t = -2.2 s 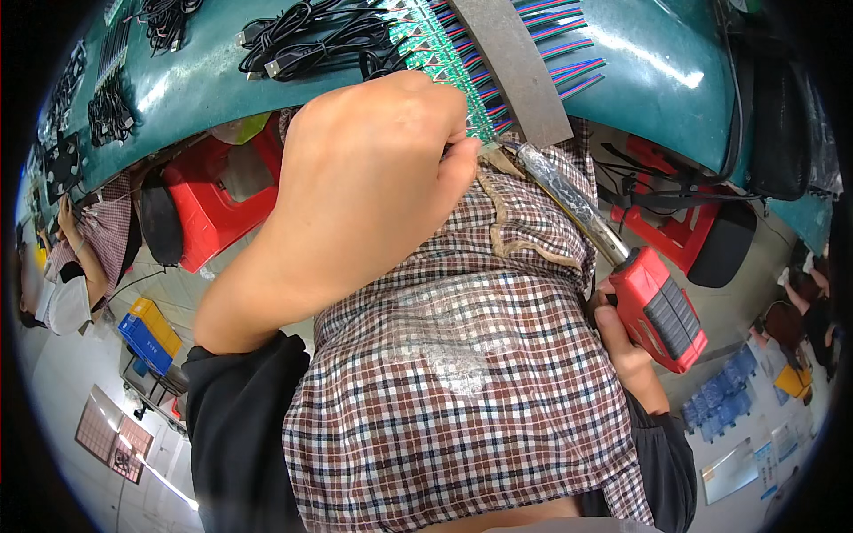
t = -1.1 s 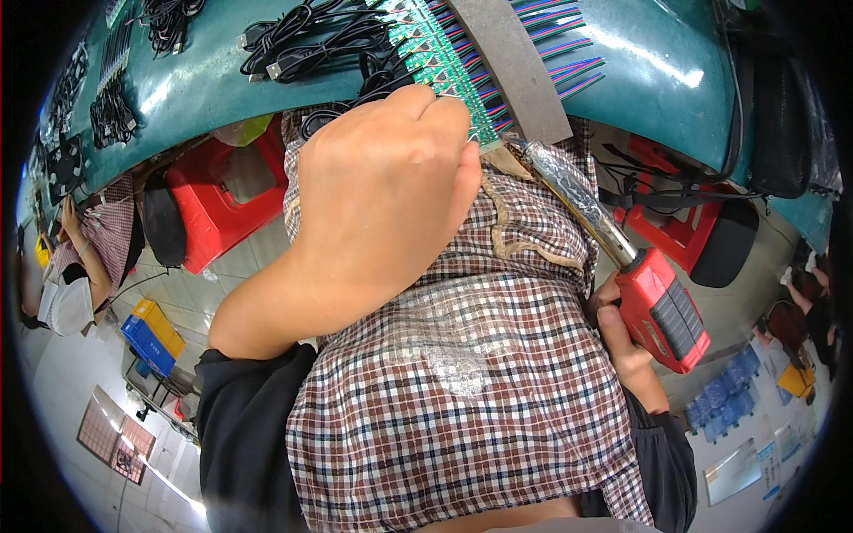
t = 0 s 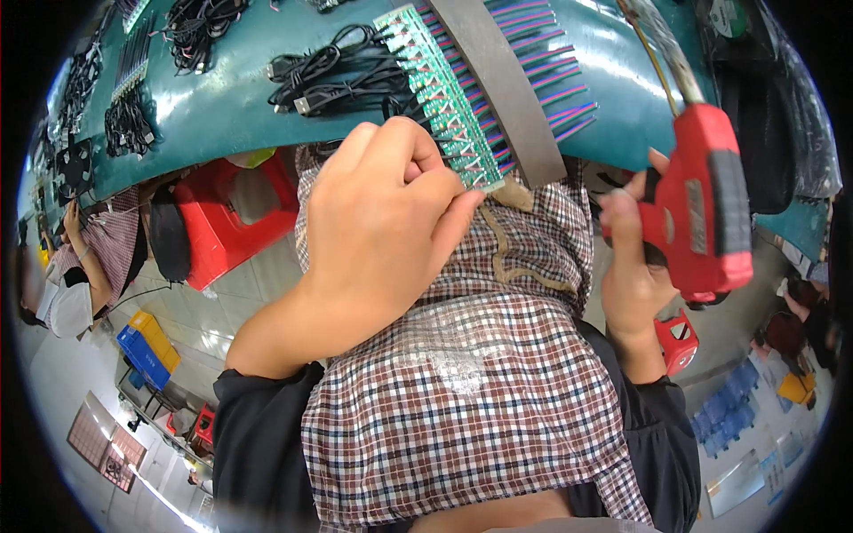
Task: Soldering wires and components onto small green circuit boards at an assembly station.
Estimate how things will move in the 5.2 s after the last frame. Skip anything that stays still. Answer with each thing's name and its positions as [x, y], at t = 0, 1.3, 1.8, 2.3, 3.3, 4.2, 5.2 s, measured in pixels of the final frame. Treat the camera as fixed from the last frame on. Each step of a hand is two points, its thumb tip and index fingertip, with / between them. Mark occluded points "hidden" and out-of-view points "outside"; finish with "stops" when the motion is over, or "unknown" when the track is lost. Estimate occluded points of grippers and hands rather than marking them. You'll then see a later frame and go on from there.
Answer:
red soldering gun: [701, 167] [672, 62] [683, 78] [662, 71] [650, 60] [512, 64] [528, 64]
green circuit board strip with black USB cables: [440, 96] [101, 87] [137, 78] [126, 80] stops
green circuit board strip with colored wires: hidden outside outside outside [430, 125] [450, 113] [466, 105]
long gray metal weight bar: [504, 83] [504, 83] [504, 83] [504, 83] [504, 83] [461, 33] [473, 41]
left hand: [448, 193]/[442, 183] [64, 108]/[76, 100] [147, 76]/[135, 70] outside [392, 41]/[394, 34] [420, 77]/[406, 72] [427, 79]/[392, 84]
right hand: [615, 192]/[649, 146] [629, 98]/[681, 82] [637, 111]/[690, 95] [627, 107]/[679, 96] [624, 104]/[679, 84] [494, 118]/[548, 65] [508, 124]/[562, 68]

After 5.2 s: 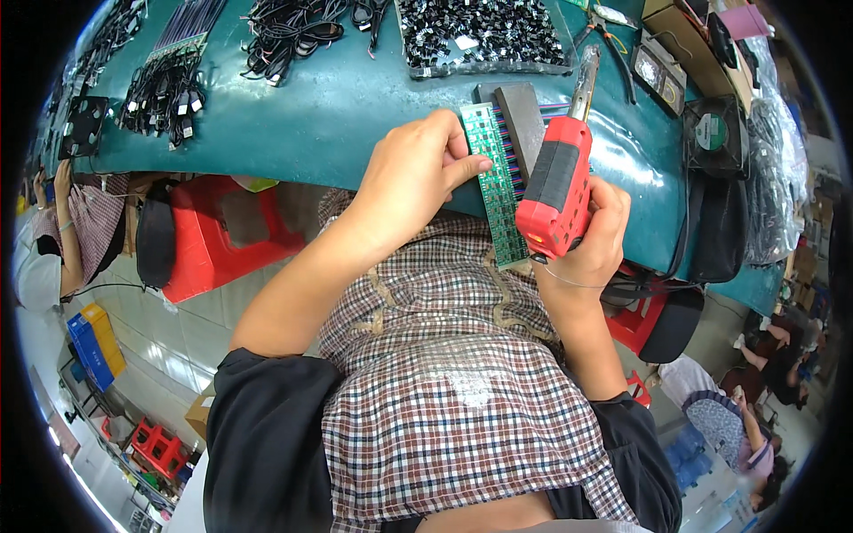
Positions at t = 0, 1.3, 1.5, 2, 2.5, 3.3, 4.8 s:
red soldering gun: [561, 167] [640, 223] [657, 213] [655, 207] [652, 200] [642, 245] [615, 257]
long gray metal weight bar: [525, 140] [537, 167] stops
tiny black component: hidden [555, 259] [556, 260] [553, 260] [551, 256] [454, 122] [463, 125]
left hand: [479, 159]/[450, 156] [530, 267]/[546, 250] [532, 275]/[553, 254] [524, 271]/[543, 254] [531, 259]/[542, 248] [444, 125]/[446, 115] [447, 127]/[449, 116]
right hand: [533, 207]/[587, 177] [561, 276]/[604, 220] [552, 276]/[594, 214] [549, 277]/[593, 208] [555, 270]/[596, 204] [580, 307]/[593, 246] [556, 295]/[572, 283]

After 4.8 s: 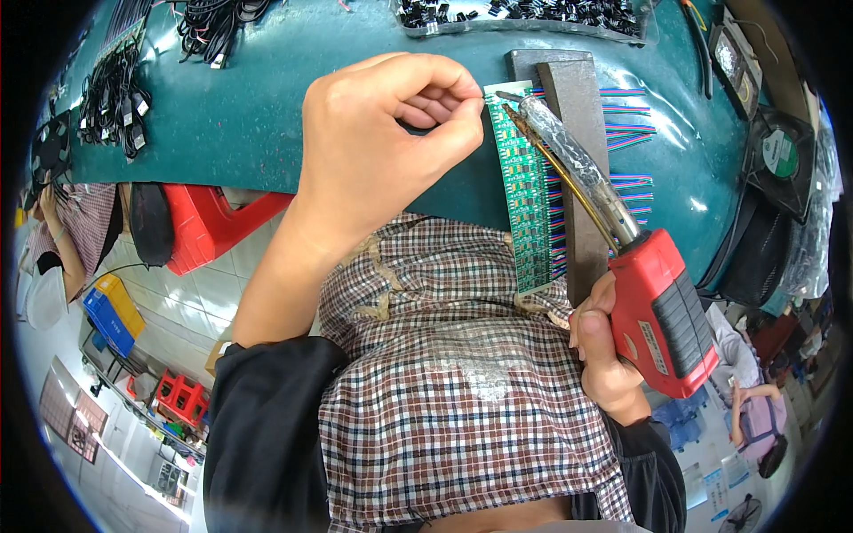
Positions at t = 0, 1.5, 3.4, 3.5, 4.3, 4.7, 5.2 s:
red soldering gun: [650, 286] [648, 285] [663, 292] [666, 292] [645, 304] [606, 271] [614, 230]
left hand: [464, 101]/[467, 87] [467, 101]/[469, 88] [467, 99]/[468, 89] [468, 98]/[468, 88] outside outside [496, 184]/[497, 173]
right hand: [577, 314]/[598, 305] [583, 319]/[598, 309] [592, 313]/[611, 309] [593, 313]/[612, 311] [578, 314]/[596, 303] [568, 308]/[594, 304] [546, 291]/[594, 249]

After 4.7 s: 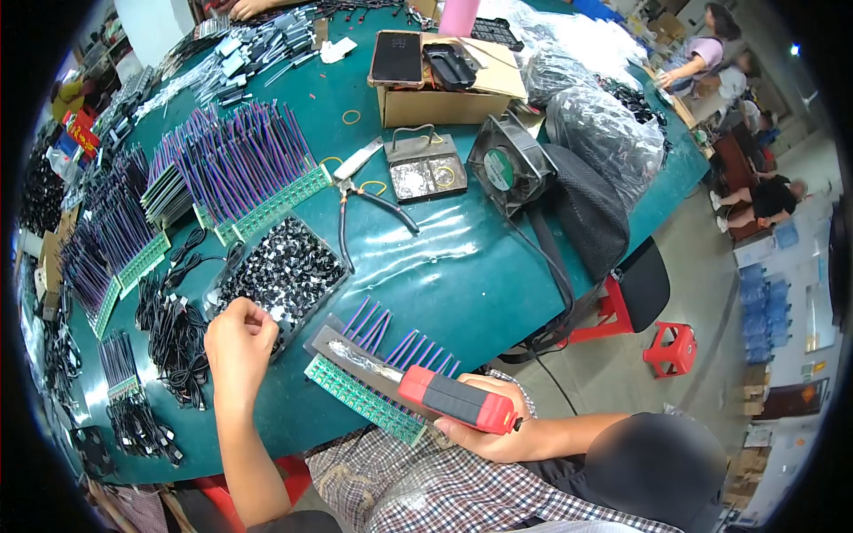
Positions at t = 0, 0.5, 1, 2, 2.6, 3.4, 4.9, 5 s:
red soldering gun: [437, 392] [420, 370] [401, 384] [466, 331] [465, 327] [526, 292] [535, 246] [537, 246]
tiny black component: hidden hidden hidden [391, 406] [412, 408] hidden hidden hidden
left hand: [263, 323]/[260, 323] [344, 403]/[341, 398] [388, 437]/[379, 433] [381, 410]/[382, 401] [403, 415]/[401, 404] [268, 407]/[272, 409] [263, 411]/[264, 412] [262, 408]/[264, 408]
right hand: [435, 427]/[448, 413] [411, 429]/[420, 389] [411, 436]/[408, 392] [428, 409]/[425, 362] [423, 411]/[424, 361] [474, 364]/[487, 318] [509, 284]/[507, 262] [509, 285]/[507, 264]

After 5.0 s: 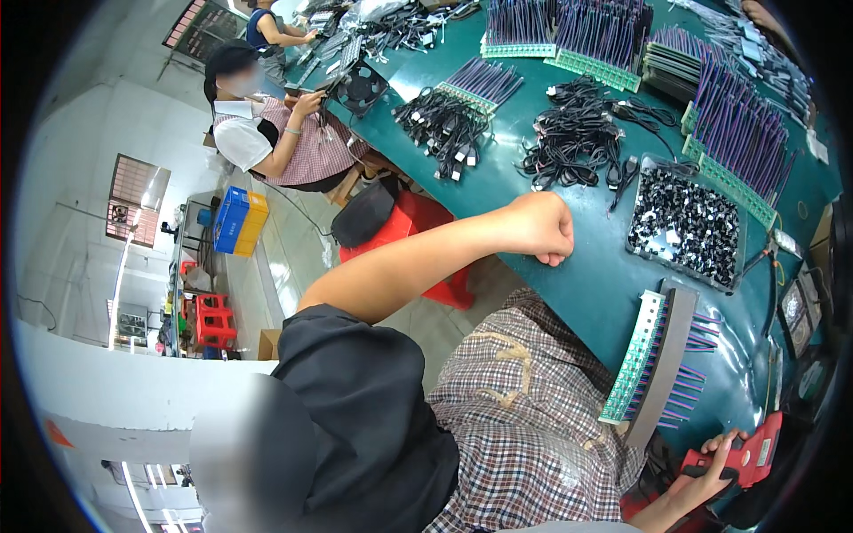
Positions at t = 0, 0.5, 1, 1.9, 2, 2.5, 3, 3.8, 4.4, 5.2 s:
tiny black component: hidden hidden hidden hidden hidden hidden [558, 237] [585, 237] [561, 236] hidden
left hand: [564, 251]/[561, 252] [565, 251]/[562, 251] [559, 245]/[557, 242] [548, 238]/[551, 230] [548, 239]/[550, 230] [546, 234]/[546, 227] [557, 233]/[555, 231] [584, 227]/[581, 236] [558, 237]/[557, 233] [548, 226]/[550, 219]

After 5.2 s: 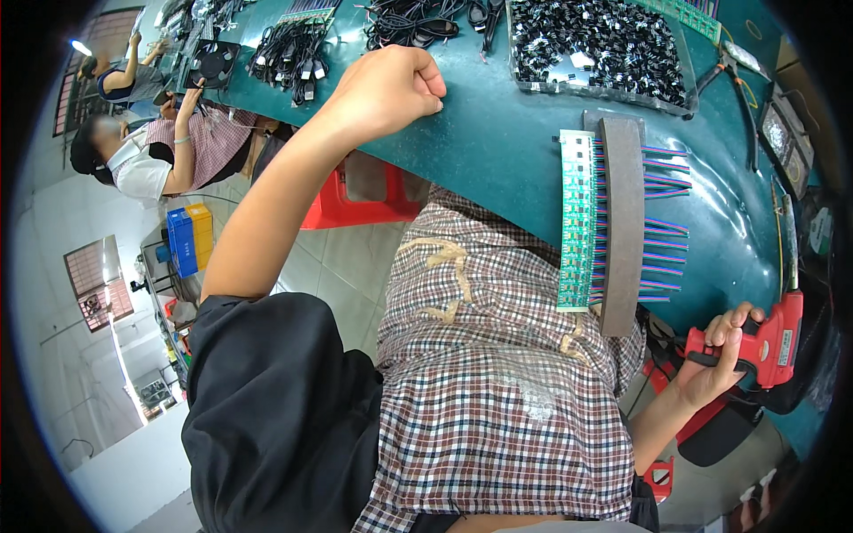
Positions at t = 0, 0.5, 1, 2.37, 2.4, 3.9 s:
tiny black component: hidden hidden [441, 104] hidden hidden [496, 125]
left hand: [426, 102]/[426, 94] [431, 102]/[426, 93] [438, 101]/[438, 97] [436, 116]/[442, 109] [438, 116]/[444, 110] [490, 111]/[489, 135]

